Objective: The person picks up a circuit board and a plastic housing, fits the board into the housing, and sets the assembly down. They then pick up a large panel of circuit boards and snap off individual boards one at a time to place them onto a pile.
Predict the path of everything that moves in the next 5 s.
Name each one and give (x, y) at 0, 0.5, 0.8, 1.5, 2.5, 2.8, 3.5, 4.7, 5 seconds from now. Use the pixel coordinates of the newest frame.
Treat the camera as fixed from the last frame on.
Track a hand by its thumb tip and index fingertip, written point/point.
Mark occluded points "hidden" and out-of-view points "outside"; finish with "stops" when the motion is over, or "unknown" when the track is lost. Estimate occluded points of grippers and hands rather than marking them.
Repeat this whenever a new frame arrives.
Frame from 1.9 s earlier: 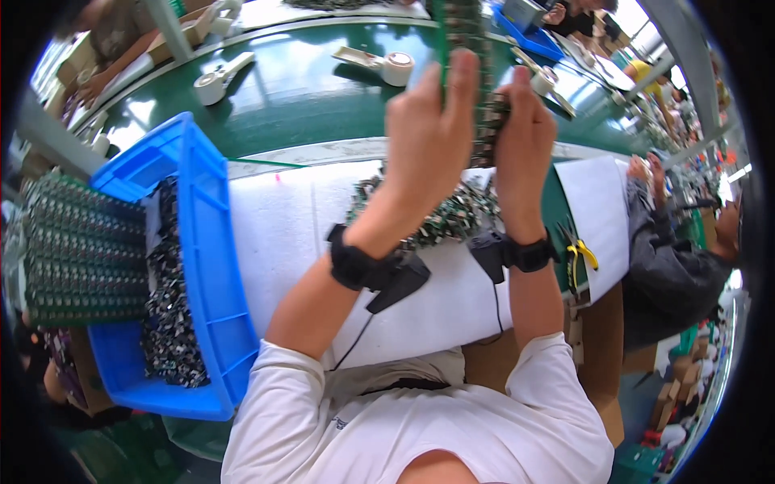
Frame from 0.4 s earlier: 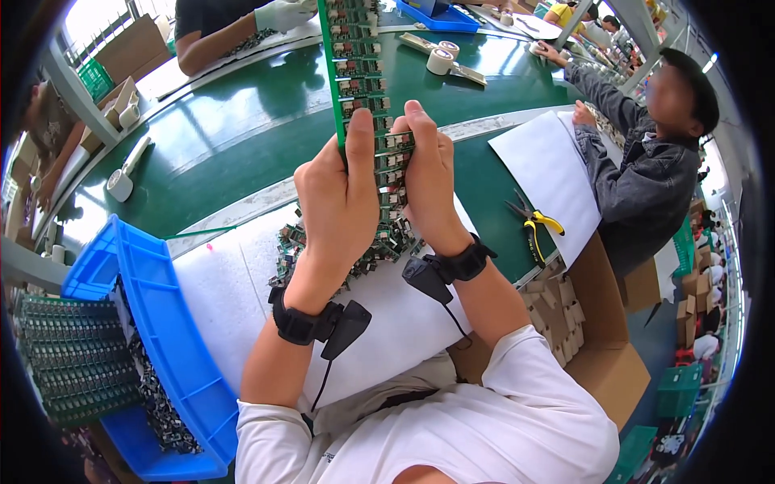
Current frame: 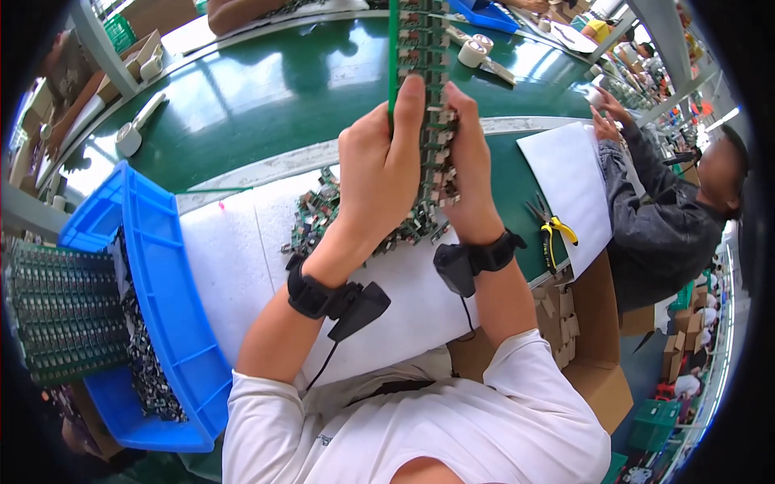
green circuit board panel with edge rail: (421, 85) (378, 80) (340, 62) (223, 56) (306, 66) (307, 65) (303, 84) (305, 34) (280, 54)
white plastic fan housing: (466, 48) (466, 48) (466, 48) (447, 42) (476, 133) (483, 147) (486, 242) (491, 250) (479, 244)
white plastic fan housing: (490, 60) (490, 60) (490, 60) (488, 71) (512, 175) (531, 184) (549, 267) (532, 252) (521, 244)
left hand: (411, 79)/(417, 129) (352, 47)/(367, 123) (309, 42)/(339, 84) (197, 44)/(251, 91) (274, 30)/(319, 62) (276, 30)/(318, 70) (263, 32)/(306, 56) (291, 41)/(318, 88) (261, 36)/(297, 78)
right hand: (458, 85)/(432, 122) (402, 132)/(417, 151) (408, 172)/(417, 169) (449, 62)/(463, 37) (495, 171)/(509, 157) (520, 189)/(530, 173) (544, 297)/(546, 271) (526, 271)/(528, 245) (516, 260)/(519, 238)

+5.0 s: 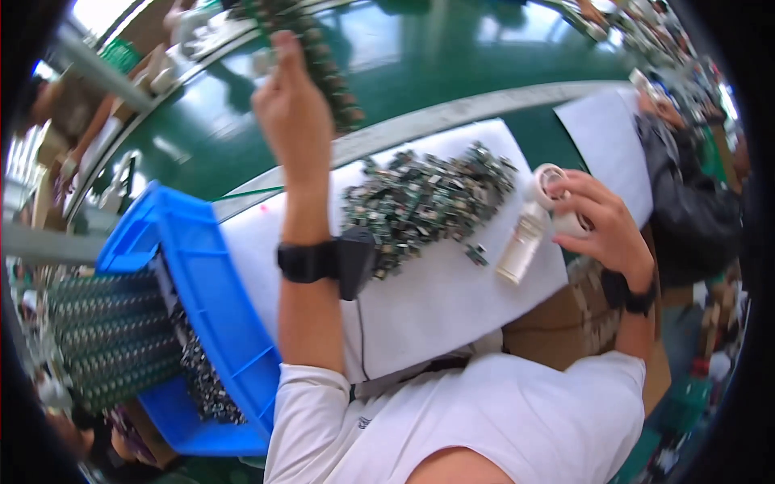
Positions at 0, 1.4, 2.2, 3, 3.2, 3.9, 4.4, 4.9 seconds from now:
green circuit board panel with edge rail: (305, 48) hidden (325, 46) (454, 16) (458, 35) (374, 77) (369, 96) (331, 96)
white plastic fan housing: (530, 224) (559, 190) (556, 139) stops
white plastic fan housing: (572, 223) (584, 190) (573, 174) (590, 156) stops
right hand: (566, 238)/(568, 216) (562, 185)/(563, 146) (567, 136)/(578, 114) outside outside/(407, 6) (356, 102)/(352, 65) (350, 127)/(353, 73) (333, 137)/(361, 90)

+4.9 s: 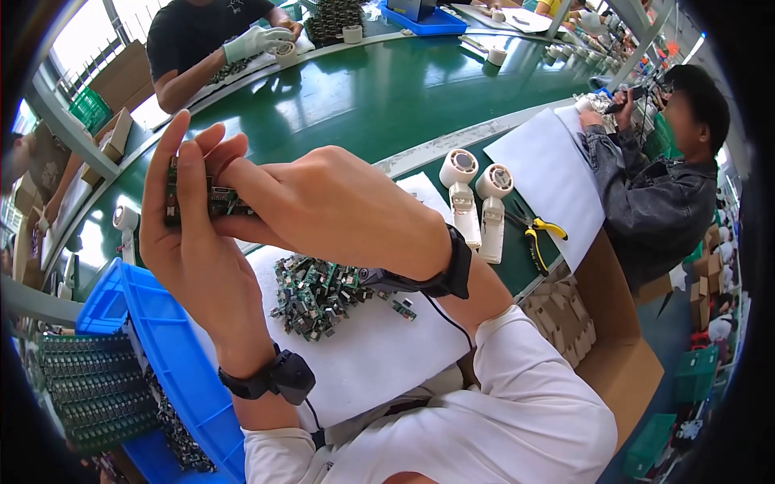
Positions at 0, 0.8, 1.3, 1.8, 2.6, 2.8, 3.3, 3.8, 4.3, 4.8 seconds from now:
green circuit board panel with edge rail: (224, 201) (292, 191) (311, 207) (423, 128) (345, 182) (385, 202) (419, 235) (419, 248) (425, 243) (418, 247)
small section of circuit boards: hidden hidden (183, 182) (314, 262) hidden hidden hidden hidden hidden hidden
left hand: (184, 151)/(189, 119) (241, 149)/(237, 120) (199, 143)/(197, 105) (339, 249)/(340, 233) (316, 174)/(304, 156) (350, 184)/(344, 175) (392, 216)/(395, 213) (397, 221)/(394, 221) (400, 216)/(389, 215) (392, 210)/(380, 208)
right hand: (235, 233)/(251, 188) (271, 223)/(260, 196) (282, 222)/(273, 209) (391, 108)/(386, 104) (335, 207)/(327, 176) (368, 223)/(367, 210) (417, 252)/(413, 231) (416, 264)/(418, 248) (409, 257)/(407, 243) (419, 256)/(422, 235)

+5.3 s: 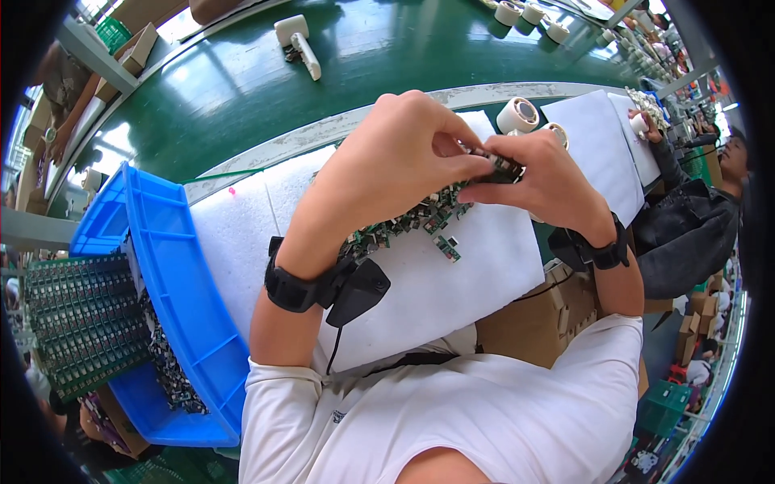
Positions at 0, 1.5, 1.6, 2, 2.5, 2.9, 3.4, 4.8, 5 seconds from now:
green circuit board panel with edge rail: (499, 169) (486, 168) (485, 168) (491, 170) (490, 191) (507, 186) (482, 176) (522, 185) (517, 186)
left hand: (483, 167)/(470, 156) (467, 167)/(456, 155) (468, 168)/(457, 155) (469, 160)/(459, 149) (471, 165)/(462, 165) (492, 196)/(479, 178) (472, 152)/(467, 156) (510, 180)/(495, 176) (501, 189)/(493, 183)
right hand: (477, 196)/(481, 167) (464, 192)/(472, 173) (464, 192)/(471, 173) (468, 190)/(474, 171) (490, 217)/(499, 192) (488, 211)/(499, 189) (484, 200)/(505, 181) (502, 206)/(508, 182) (500, 210)/(512, 185)

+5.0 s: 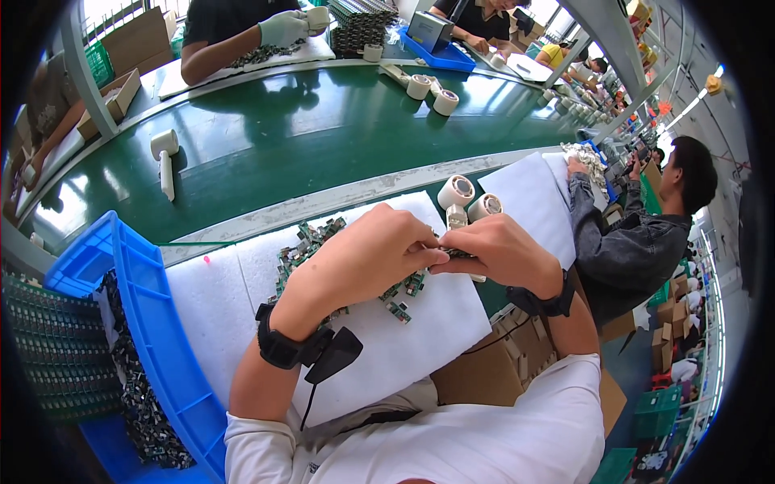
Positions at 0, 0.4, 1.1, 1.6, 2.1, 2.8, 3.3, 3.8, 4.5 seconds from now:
green circuit board panel with edge rail: (453, 253) (452, 257) (482, 275) (478, 262) (475, 259) (479, 262) (465, 258) (514, 263) (489, 307)
left hand: (439, 257)/(432, 253) (440, 255)/(432, 251) (411, 237)/(403, 233) (434, 228)/(429, 230) (471, 268)/(462, 251) (459, 267)/(456, 254) (457, 237)/(454, 231) (442, 225)/(436, 214) (416, 245)/(410, 228)
right hand: (441, 275)/(450, 253) (448, 277)/(465, 255) (471, 281)/(492, 268) (465, 270)/(478, 246) (453, 274)/(467, 223) (476, 281)/(474, 255) (485, 264)/(490, 246) (513, 267)/(525, 254) (492, 311)/(501, 308)

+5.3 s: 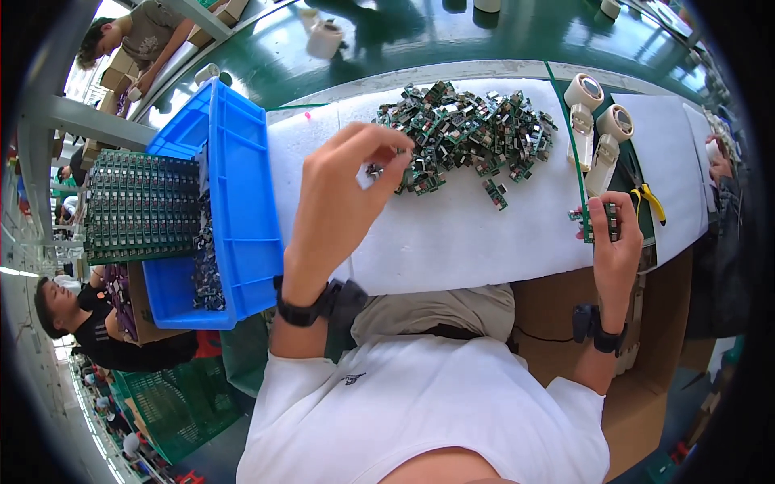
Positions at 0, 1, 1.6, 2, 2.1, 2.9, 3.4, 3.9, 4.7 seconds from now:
green circuit board panel with edge rail: (587, 206) (483, 122) (468, 97) (460, 100) (451, 96) (429, 89) (416, 86) (383, 77) (551, 89)
small green circuit board: hidden (538, 140) (586, 114) (573, 109) (560, 98) (573, 110) (559, 94) (542, 137) hidden
left hand: (404, 159)/(406, 146) (507, 108)/(496, 79) (556, 105)/(560, 93) (543, 102)/(543, 91) (536, 91)/(536, 82) (547, 110)/(557, 99) (546, 81)/(546, 75) (506, 27)/(507, 19) outside
right hand: (592, 202)/(595, 206) (506, 149)/(509, 110) (580, 137)/(590, 106) (570, 132)/(578, 103) (565, 119)/(571, 91) (579, 132)/(571, 95) (573, 119)/(571, 85) (545, 144)/(549, 128) (573, 80)/(549, 60)

